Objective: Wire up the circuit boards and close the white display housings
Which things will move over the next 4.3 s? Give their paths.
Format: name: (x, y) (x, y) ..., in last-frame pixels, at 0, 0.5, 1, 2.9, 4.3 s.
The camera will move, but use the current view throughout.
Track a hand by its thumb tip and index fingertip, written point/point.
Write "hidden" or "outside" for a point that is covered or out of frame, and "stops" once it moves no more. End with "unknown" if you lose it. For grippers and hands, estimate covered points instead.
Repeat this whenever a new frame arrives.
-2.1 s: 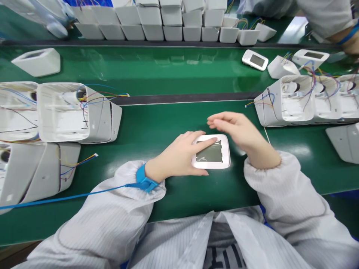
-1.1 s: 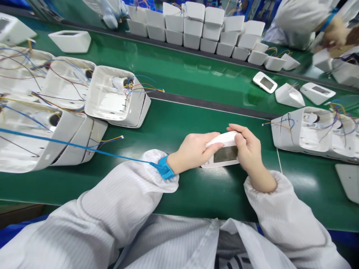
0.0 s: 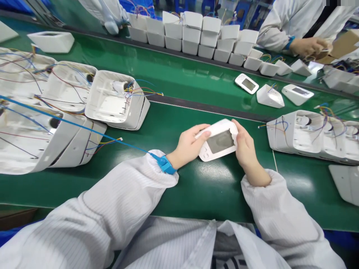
assembled white display unit: (218, 140) (209, 138) (206, 132) (147, 65) (147, 65)
white display panel with circuit board: (247, 83) (247, 83) (247, 83) (190, 119) (208, 140)
white housing base with wires: (270, 96) (270, 96) (270, 96) (230, 86) (231, 160)
left hand: (210, 132)/(210, 127) (221, 153)/(213, 125) (219, 144)/(208, 121) (189, 111)/(196, 114) (215, 150)/(218, 138)
right hand: (233, 133)/(226, 125) (219, 147)/(218, 133) (221, 141)/(221, 129) (228, 89)/(224, 90) (232, 138)/(229, 139)

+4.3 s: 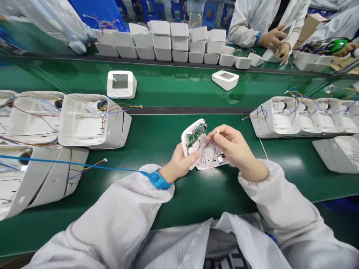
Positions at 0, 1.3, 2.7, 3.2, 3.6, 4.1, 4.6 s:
white display panel with circuit board: (194, 142) (203, 143) (203, 148) (201, 148) (200, 146) (212, 138) (209, 140)
left hand: (201, 151)/(203, 138) (206, 159)/(205, 150) (204, 158)/(210, 144) (204, 155)/(210, 147) (201, 152)/(210, 141) (177, 133)/(198, 130) (212, 157)/(206, 132)
right hand: (213, 136)/(212, 137) (206, 144)/(208, 151) (206, 149)/(207, 127) (206, 145)/(206, 128) (205, 148)/(208, 123) (215, 141)/(221, 130) (209, 146)/(204, 138)

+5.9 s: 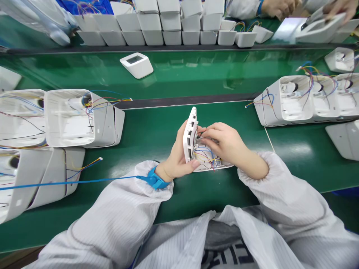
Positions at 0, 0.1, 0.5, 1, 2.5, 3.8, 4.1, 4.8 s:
white display panel with circuit board: (191, 134) (191, 134) (194, 135) (200, 139) (205, 135) (209, 144) (193, 150) (188, 157)
white housing base with wires: (210, 156) (210, 156) (210, 156) (210, 156) (210, 156) (209, 138) (198, 135) (196, 141)
left hand: (199, 167)/(194, 122) (198, 165)/(194, 122) (196, 163)/(198, 126) (204, 167)/(205, 125) (204, 167)/(206, 128) (212, 159)/(211, 132) (198, 138)/(200, 129) (203, 143)/(205, 133)
right hand: (201, 140)/(200, 139) (201, 140)/(200, 139) (202, 138)/(199, 140) (204, 139)/(202, 143) (211, 151)/(211, 158) (211, 122)/(210, 118) (211, 127)/(207, 117) (210, 126)/(209, 128)

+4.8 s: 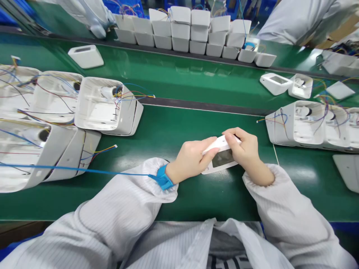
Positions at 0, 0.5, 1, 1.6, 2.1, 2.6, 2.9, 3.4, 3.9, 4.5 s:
white display panel with circuit board: (221, 158) (212, 146) (208, 140) (205, 146) (222, 121) (175, 62) stops
white housing base with wires: (219, 145) (213, 134) (208, 129) (204, 137) (223, 125) (177, 68) stops
left hand: (217, 148)/(219, 139) (208, 135)/(210, 130) (214, 142)/(202, 113) (217, 145)/(205, 127) (213, 144)/(213, 126) (213, 148)/(212, 146) (213, 150)/(212, 149) stops
right hand: (227, 134)/(223, 135) (226, 132)/(223, 123) (218, 141)/(221, 128) (216, 143)/(215, 131) (239, 120)/(235, 127) (202, 125)/(198, 123) (203, 128)/(199, 128) (202, 128)/(198, 129) (201, 128)/(198, 129) (210, 118)/(207, 117)

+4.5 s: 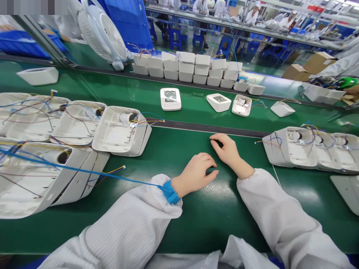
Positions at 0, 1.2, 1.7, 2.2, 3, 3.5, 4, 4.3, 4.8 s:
white housing base with wires: (242, 105) (226, 129) (272, 210) (292, 205) (336, 185) (334, 189) stops
white housing base with wires: (282, 109) (282, 109) (282, 109) (282, 109) (282, 109) (282, 109) (241, 99) (230, 102) (268, 183)
left hand: (218, 173)/(217, 170) (209, 156)/(212, 158) (215, 164)/(216, 167) (216, 168)/(215, 170) (220, 175)/(217, 177) (219, 175)/(217, 181) (218, 172)/(216, 179) (214, 164)/(214, 172) (209, 163)/(209, 169)
right hand: (213, 140)/(210, 138) (224, 143)/(223, 144) (273, 244)/(276, 234) (282, 223)/(277, 219) (326, 194)/(327, 190) (230, 141)/(229, 130) (234, 109)/(238, 104) (235, 110)/(233, 117) (281, 185)/(277, 191)

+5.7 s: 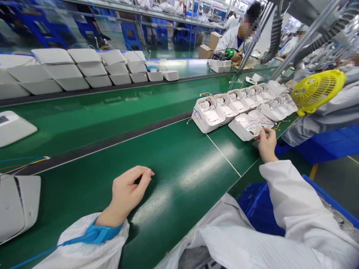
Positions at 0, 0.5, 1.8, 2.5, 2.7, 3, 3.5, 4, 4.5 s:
left hand: (150, 171)/(153, 177) (152, 170)/(154, 176) (164, 173)/(166, 174) (165, 173)/(166, 174) (163, 171)/(165, 173) (159, 167)/(163, 169) (159, 171)/(162, 172) (119, 153)/(126, 158) (130, 156)/(135, 160)
right hand: (261, 128)/(262, 130) (240, 144)/(242, 154) (248, 136)/(251, 137) (249, 132)/(253, 130) (231, 133)/(232, 127) (159, 153)/(164, 154) (144, 157)/(151, 158) (141, 158)/(146, 159) (144, 159)/(147, 160)

